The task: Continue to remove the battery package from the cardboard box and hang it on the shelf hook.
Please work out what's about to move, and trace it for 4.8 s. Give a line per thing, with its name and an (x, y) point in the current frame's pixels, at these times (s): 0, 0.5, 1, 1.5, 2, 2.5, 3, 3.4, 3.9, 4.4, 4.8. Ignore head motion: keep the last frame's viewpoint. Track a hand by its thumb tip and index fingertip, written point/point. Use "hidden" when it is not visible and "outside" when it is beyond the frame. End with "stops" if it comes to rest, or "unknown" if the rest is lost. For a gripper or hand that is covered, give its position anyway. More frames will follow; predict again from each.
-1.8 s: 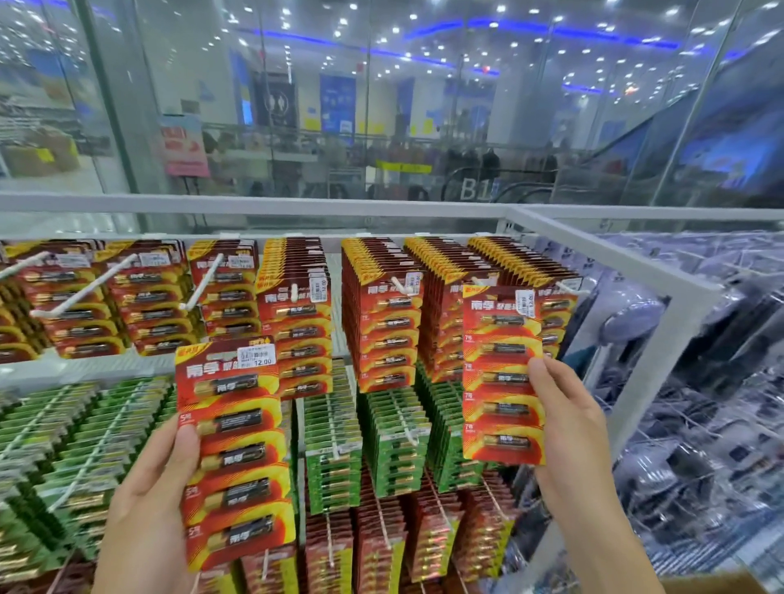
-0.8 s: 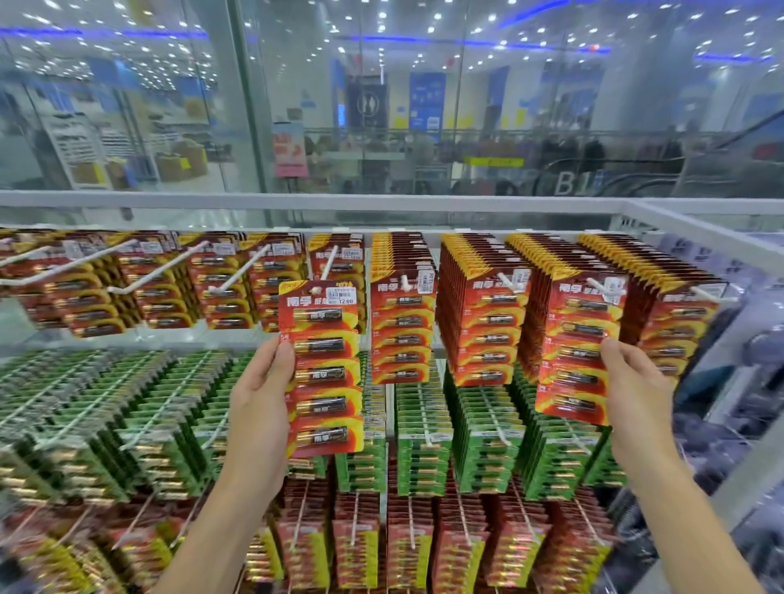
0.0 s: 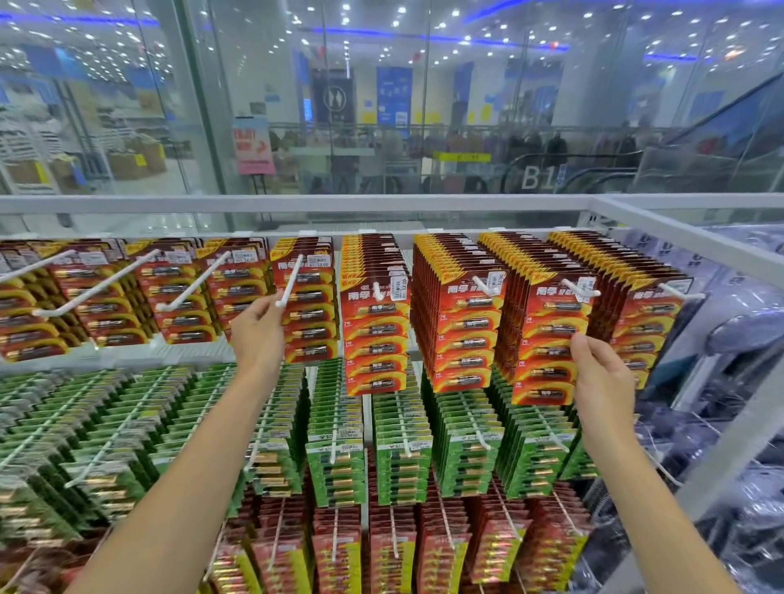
left hand: (280, 296)/(287, 299) (293, 361)/(299, 351) (412, 543)/(424, 535) outside outside outside outside outside outside outside outside
right hand: (579, 332)/(564, 335) (581, 403)/(578, 395) outside outside outside outside outside outside outside outside outside

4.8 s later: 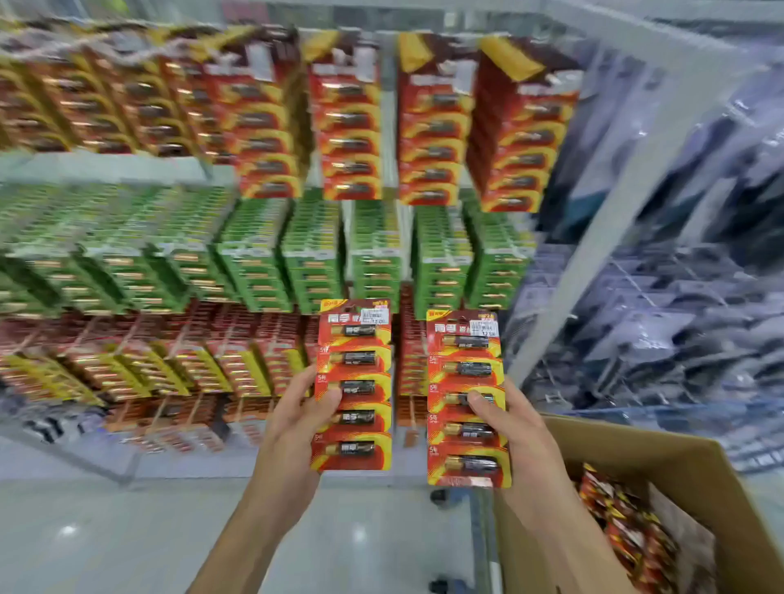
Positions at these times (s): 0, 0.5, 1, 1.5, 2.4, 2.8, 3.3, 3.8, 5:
red battery pack: (467, 398) (103, 356) (69, 270) (91, 198) outside (13, 142) (126, 105) (131, 99) hidden
red battery pack: (353, 385) (4, 370) outside outside (24, 116) (41, 103) (51, 95) (49, 87) hidden
left hand: (325, 394)/(327, 365) outside outside outside outside/(7, 88) (8, 86)/(7, 74) (21, 84)/(25, 79) (2, 85)/(21, 85) (325, 434)/(339, 439)
right hand: (454, 397)/(450, 370) (102, 350)/(125, 322) (51, 211)/(123, 227) (85, 160)/(141, 170) outside/(42, 96) (27, 103)/(51, 111) (134, 74)/(144, 98) (160, 101)/(160, 109) outside

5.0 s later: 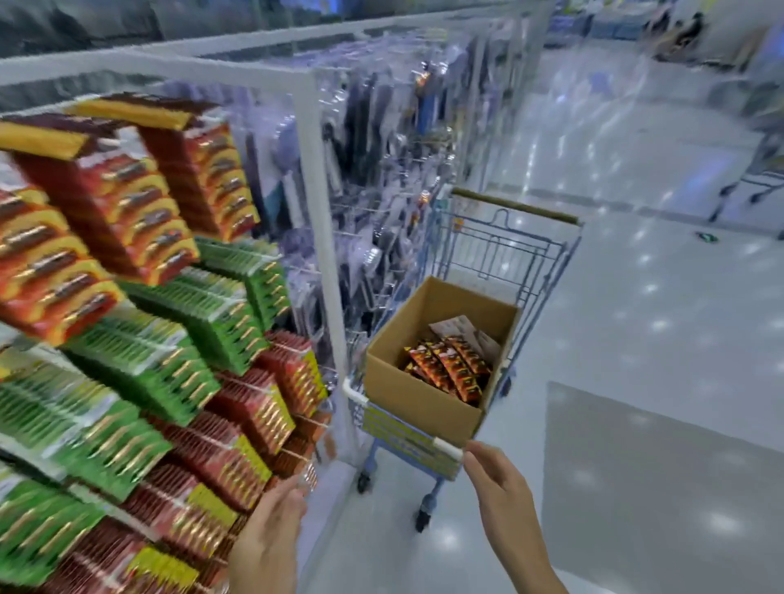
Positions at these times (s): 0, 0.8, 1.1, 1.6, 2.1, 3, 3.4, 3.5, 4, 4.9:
red battery pack: hidden hidden hidden (409, 335) (404, 368) (458, 283) (459, 278) (460, 280) (464, 269) (294, 387)
red battery pack: hidden hidden hidden hidden hidden (430, 393) (432, 413) (431, 410) (436, 355) (191, 495)
left hand: (305, 502)/(320, 485) (398, 343)/(406, 340) (396, 334)/(403, 329) (415, 341)/(416, 336) (434, 361)/(432, 358) (452, 379)/(448, 395) (437, 396)/(434, 424) (438, 396)/(435, 418) (429, 348)/(424, 347) (166, 519)/(161, 493)
right hand: (468, 454)/(463, 448) (494, 362)/(491, 361) (479, 342)/(475, 341) (447, 366)/(445, 366) (408, 394)/(414, 397) (473, 321)/(462, 315) (468, 307)/(460, 310) (466, 309)/(459, 311) (467, 281)/(457, 289) (294, 361)/(277, 368)

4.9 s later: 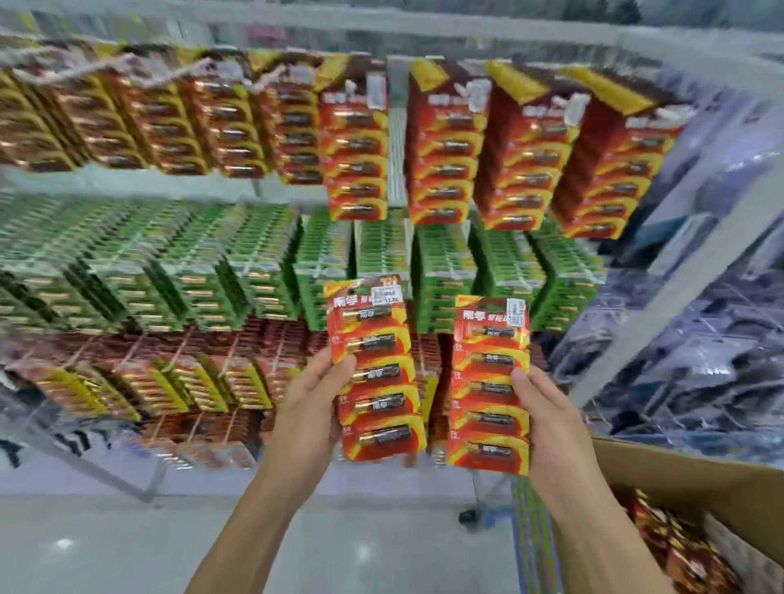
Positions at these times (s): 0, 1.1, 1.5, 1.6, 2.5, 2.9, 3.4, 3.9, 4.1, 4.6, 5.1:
red battery pack: (490, 385) (358, 174) (352, 176) (347, 168) (350, 167) (354, 165) stops
red battery pack: (375, 367) (236, 257) (209, 229) (197, 222) (195, 167) (226, 137) (232, 129) (232, 129) hidden hidden hidden
left hand: (354, 362)/(366, 347) (206, 239)/(232, 223) (170, 208)/(200, 196) (156, 202)/(187, 191) (157, 139)/(184, 140) (194, 117)/(207, 124) (183, 116)/(194, 124) (254, 255)/(266, 252) (319, 330)/(331, 328) (504, 462)/(519, 465) (688, 547)/(709, 561)
right hand: (512, 368)/(496, 359) (384, 148)/(363, 143) (373, 153)/(357, 153) (370, 151)/(358, 148) (366, 152)/(350, 154) (368, 154)/(353, 158) (379, 168)/(369, 170) (433, 334)/(429, 331) (475, 439)/(466, 439) outside outside

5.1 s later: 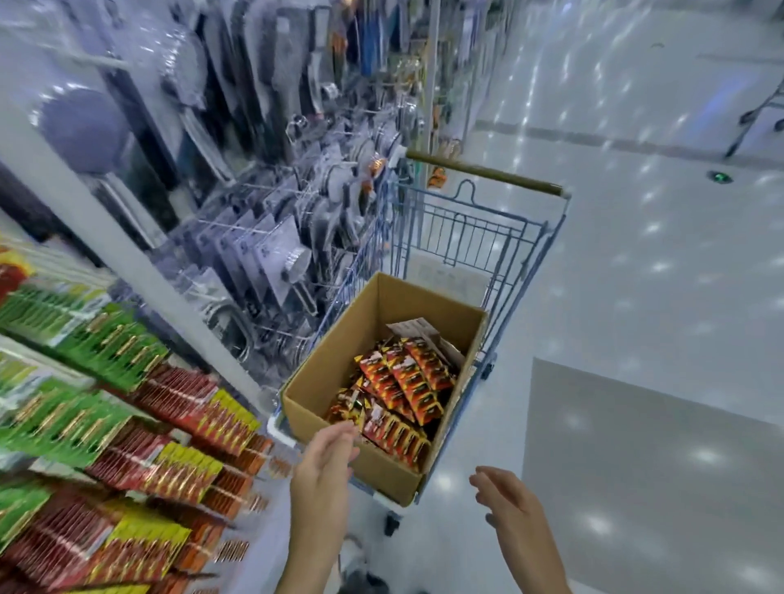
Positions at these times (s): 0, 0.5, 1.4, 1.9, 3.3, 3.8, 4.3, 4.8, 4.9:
red battery pack: (382, 382) (382, 382) (377, 368) (369, 381) (287, 406) outside hidden hidden hidden
red battery pack: (414, 388) (414, 388) (414, 388) (413, 382) (375, 370) (179, 507) outside hidden hidden
left hand: (346, 429)/(359, 421) (354, 344)/(363, 341) (376, 370)/(367, 374) (364, 368)/(359, 366) (258, 395)/(271, 384) outside unknown
right hand: (476, 471)/(472, 471) (444, 379)/(439, 382) (425, 359)/(422, 362) (400, 385)/(435, 401) (378, 373)/(375, 347) (182, 462)/(162, 473) outside unknown

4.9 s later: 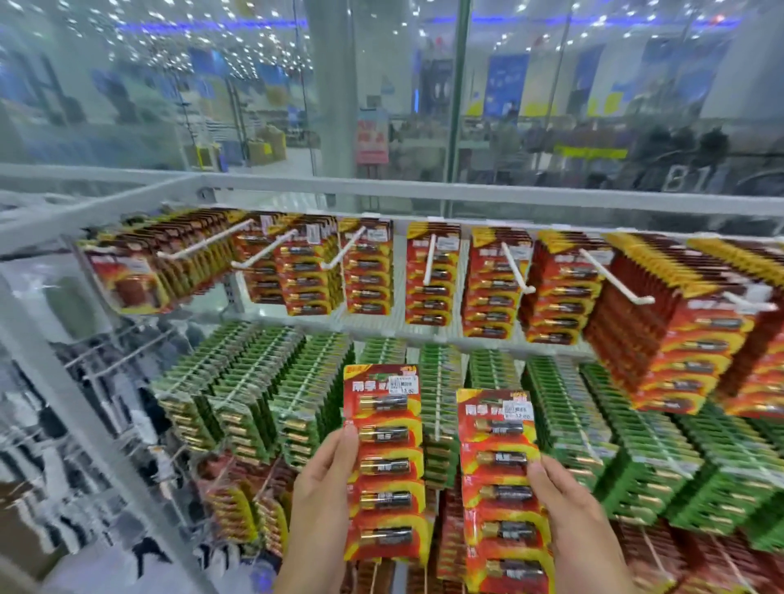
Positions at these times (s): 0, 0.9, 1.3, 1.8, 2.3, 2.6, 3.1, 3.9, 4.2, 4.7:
red battery pack: (385, 463) (333, 338) (327, 341) (353, 288) (364, 281) (364, 278) (364, 275) hidden hidden hidden
red battery pack: (505, 490) (469, 434) (474, 440) (502, 412) (526, 378) (504, 319) (495, 296) (500, 298) hidden hidden
left hand: (355, 426)/(377, 425) (302, 314)/(327, 312) (298, 319)/(323, 316) (335, 268)/(353, 273) (344, 265)/(354, 269) (342, 263)/(352, 268) (340, 272)/(340, 272) unknown
right hand: (522, 452)/(518, 454) (487, 403)/(474, 396) (495, 409)/(482, 400) (534, 388)/(509, 376) (562, 351)/(532, 343) (537, 304)/(506, 309) (526, 298)/(514, 301) outside outside outside

